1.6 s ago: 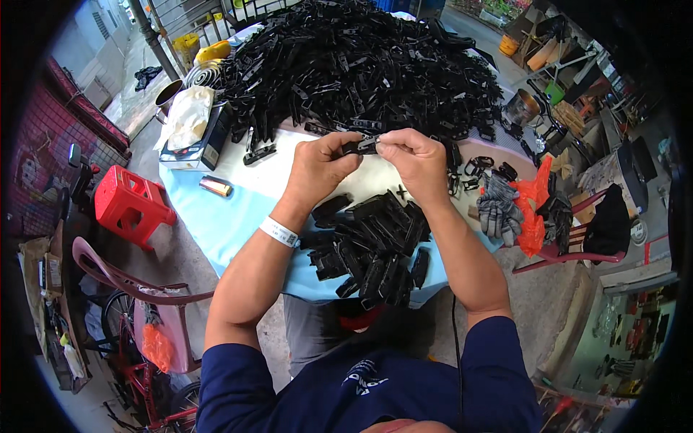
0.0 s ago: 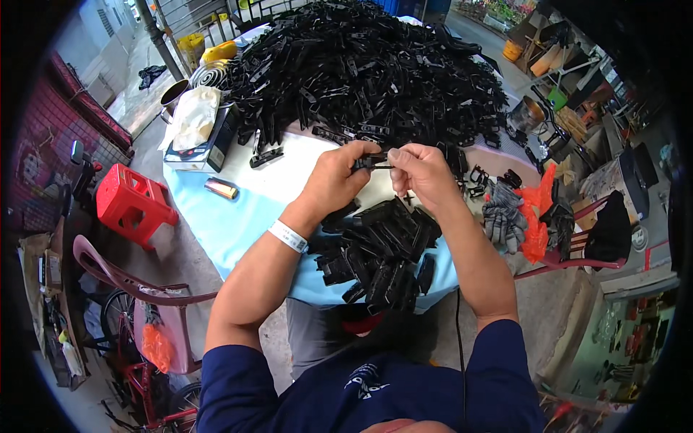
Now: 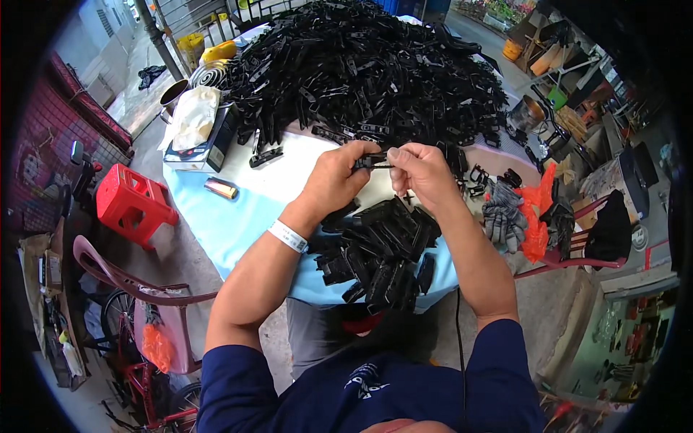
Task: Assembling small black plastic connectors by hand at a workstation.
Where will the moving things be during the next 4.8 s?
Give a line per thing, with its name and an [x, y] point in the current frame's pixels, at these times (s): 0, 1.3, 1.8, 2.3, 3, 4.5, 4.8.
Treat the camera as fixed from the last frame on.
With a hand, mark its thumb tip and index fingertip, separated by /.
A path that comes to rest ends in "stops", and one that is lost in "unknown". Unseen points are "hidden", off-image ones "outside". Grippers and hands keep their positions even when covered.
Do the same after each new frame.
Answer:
black plastic connector body: hidden hidden hidden hidden [350, 156] [369, 160] [371, 160]
left hand: [363, 173]/[373, 150] [329, 156]/[319, 117] [321, 143]/[319, 111] [332, 193]/[337, 190] [353, 147]/[345, 150] [364, 173]/[373, 147] [369, 175]/[374, 147]
right hand: [392, 152]/[391, 165] [370, 138]/[372, 110] [410, 145]/[400, 131] [387, 189]/[380, 183] [403, 160]/[396, 150] [389, 159]/[384, 146] [388, 153]/[389, 147]

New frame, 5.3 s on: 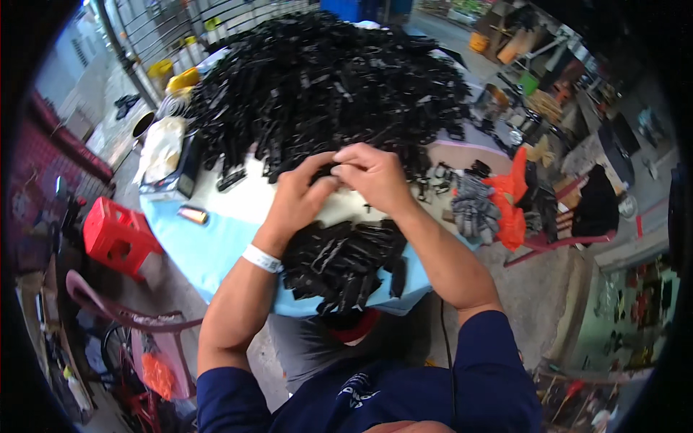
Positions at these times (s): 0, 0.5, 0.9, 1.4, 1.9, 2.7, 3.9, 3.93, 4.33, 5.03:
black plastic loop latch: hidden hidden hidden [393, 157] [362, 149] [338, 168] hidden hidden hidden hidden
left hand: [331, 179]/[334, 156] [319, 170]/[326, 171] [321, 171]/[325, 168] [322, 171]/[324, 165] [334, 179]/[336, 162] [327, 173]/[334, 151] [306, 183]/[315, 172] [309, 184]/[318, 172] [297, 164]/[303, 151] [291, 151]/[297, 140]
right hand: [341, 167]/[340, 158] [426, 150]/[429, 140] [404, 146]/[408, 123] [393, 164]/[393, 145] [371, 157]/[366, 134] [346, 169]/[341, 157] [357, 185]/[350, 178] [359, 182]/[350, 175] [359, 171]/[352, 163] [332, 195]/[329, 192]

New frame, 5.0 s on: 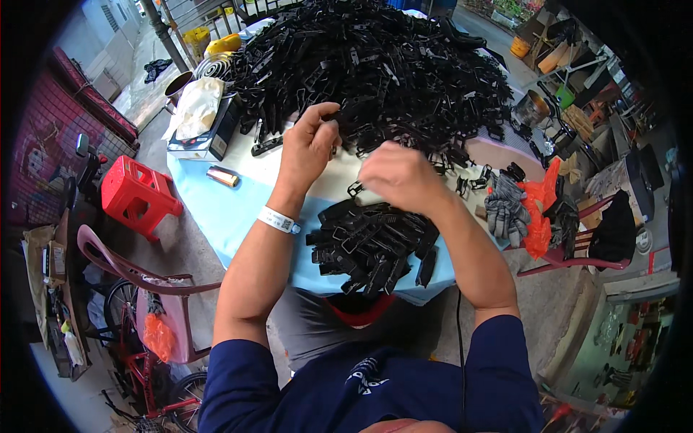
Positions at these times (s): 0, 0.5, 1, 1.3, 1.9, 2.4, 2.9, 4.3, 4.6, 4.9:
black plastic connector body: [332, 117] [371, 141] [374, 143] [376, 143] [356, 146] [356, 141] [352, 142] [381, 169] [381, 179] [380, 192]
left hand: [334, 125]/[341, 114] [368, 155]/[374, 132] [375, 158]/[382, 133] [375, 157]/[381, 132] [351, 141]/[361, 140] [352, 138]/[359, 139] [359, 144]/[364, 141] [378, 174]/[386, 172] [378, 170]/[387, 167] [367, 157]/[375, 136]
right hand: [371, 173]/[369, 170] [400, 147]/[402, 136] [396, 143]/[396, 135] [394, 142]/[394, 135] [436, 139]/[439, 130] [465, 134]/[465, 123] [445, 144]/[451, 127] [430, 125]/[431, 114] [421, 137]/[424, 124] [393, 152]/[391, 141]

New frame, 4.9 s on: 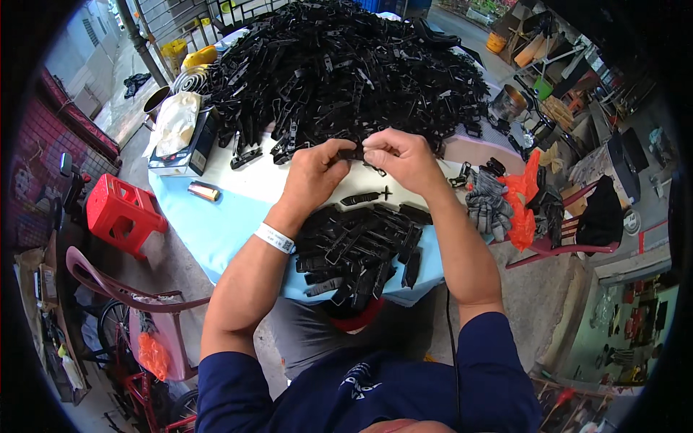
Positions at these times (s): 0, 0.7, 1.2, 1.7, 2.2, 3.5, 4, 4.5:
black plastic connector body: [349, 154] [321, 136] [356, 140] [345, 144] [334, 158] [334, 141] [341, 138] [326, 137]
black plastic loop latch: hidden hidden hidden hidden hidden [371, 140] [386, 129] [361, 152]
left hand: [345, 163]/[352, 141] [321, 139]/[331, 133] [341, 148]/[350, 140] [339, 149]/[341, 135] [338, 154]/[346, 150] [344, 149]/[337, 135] [337, 153]/[337, 133] [335, 153]/[328, 128]
right hand: [370, 156]/[368, 145] [381, 167]/[371, 158] [374, 137]/[374, 131] [353, 149]/[356, 145] [394, 136]/[399, 127] [379, 148]/[374, 128] [399, 138]/[397, 116] [372, 157]/[369, 136]

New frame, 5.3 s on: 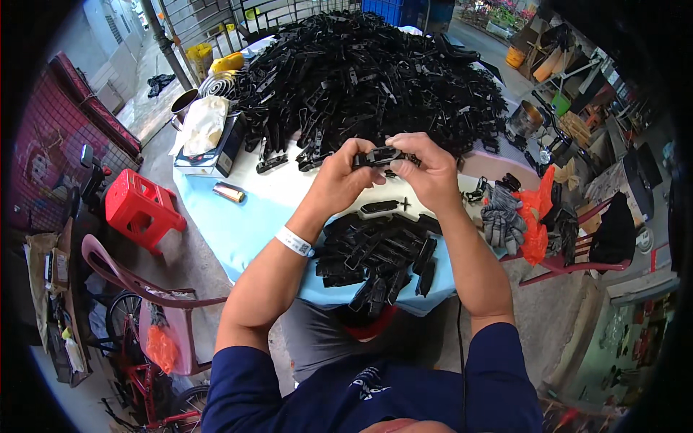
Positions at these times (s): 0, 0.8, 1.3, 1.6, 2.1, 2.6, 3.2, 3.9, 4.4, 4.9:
black plastic loop latch: [402, 158] [384, 160] hidden hidden hidden hidden hidden hidden hidden hidden
black plastic connector body: hidden hidden hidden hidden [360, 145] [341, 147] [374, 152] [368, 156] [368, 159] [362, 158]
left hand: [373, 169]/[373, 156] [362, 156]/[369, 135] [358, 172]/[368, 155] [355, 171]/[370, 157] [361, 161]/[361, 137] [347, 150]/[346, 138] [373, 175]/[378, 145] [373, 170]/[375, 146] [372, 172]/[373, 149] [349, 154]/[360, 148]
right hand: [395, 164]/[396, 143] [388, 163]/[385, 154] [408, 156]/[400, 157] [391, 161]/[393, 142] [398, 152]/[393, 141] [371, 178]/[363, 177] [395, 155]/[390, 139] [387, 158]/[389, 149] [388, 159]/[388, 151] [388, 160]/[389, 144]

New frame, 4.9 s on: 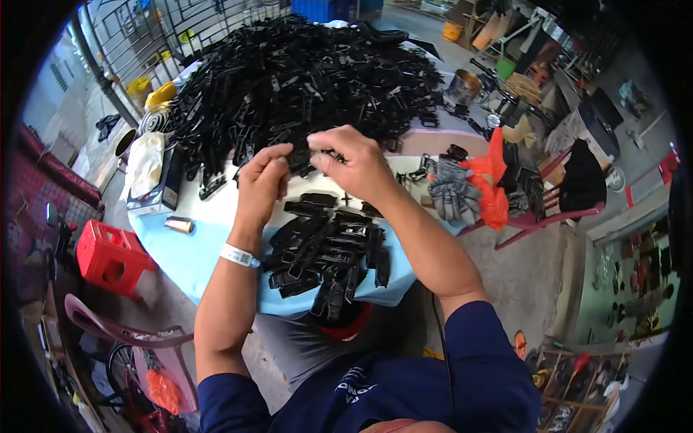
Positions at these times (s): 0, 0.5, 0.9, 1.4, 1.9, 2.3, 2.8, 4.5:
black plastic connector body: [298, 161] [301, 166] [297, 161] [308, 158] [310, 162] [312, 156] hidden hidden
black plastic loop latch: hidden [389, 114] [375, 105] [319, 156] [318, 159] [320, 157] hidden hidden
left hand: [283, 160]/[294, 152] [293, 161]/[299, 165] [301, 170]/[304, 157] [305, 169]/[307, 150] [304, 168]/[304, 144] [304, 165]/[310, 143] [318, 211]/[327, 204] [272, 188]/[276, 177]
right hand: [321, 158]/[318, 142] [390, 122]/[387, 107] [372, 115]/[377, 95] [324, 142]/[327, 151] [316, 149]/[324, 159] [327, 155]/[322, 142] [365, 223]/[361, 202] [345, 155]/[339, 144]

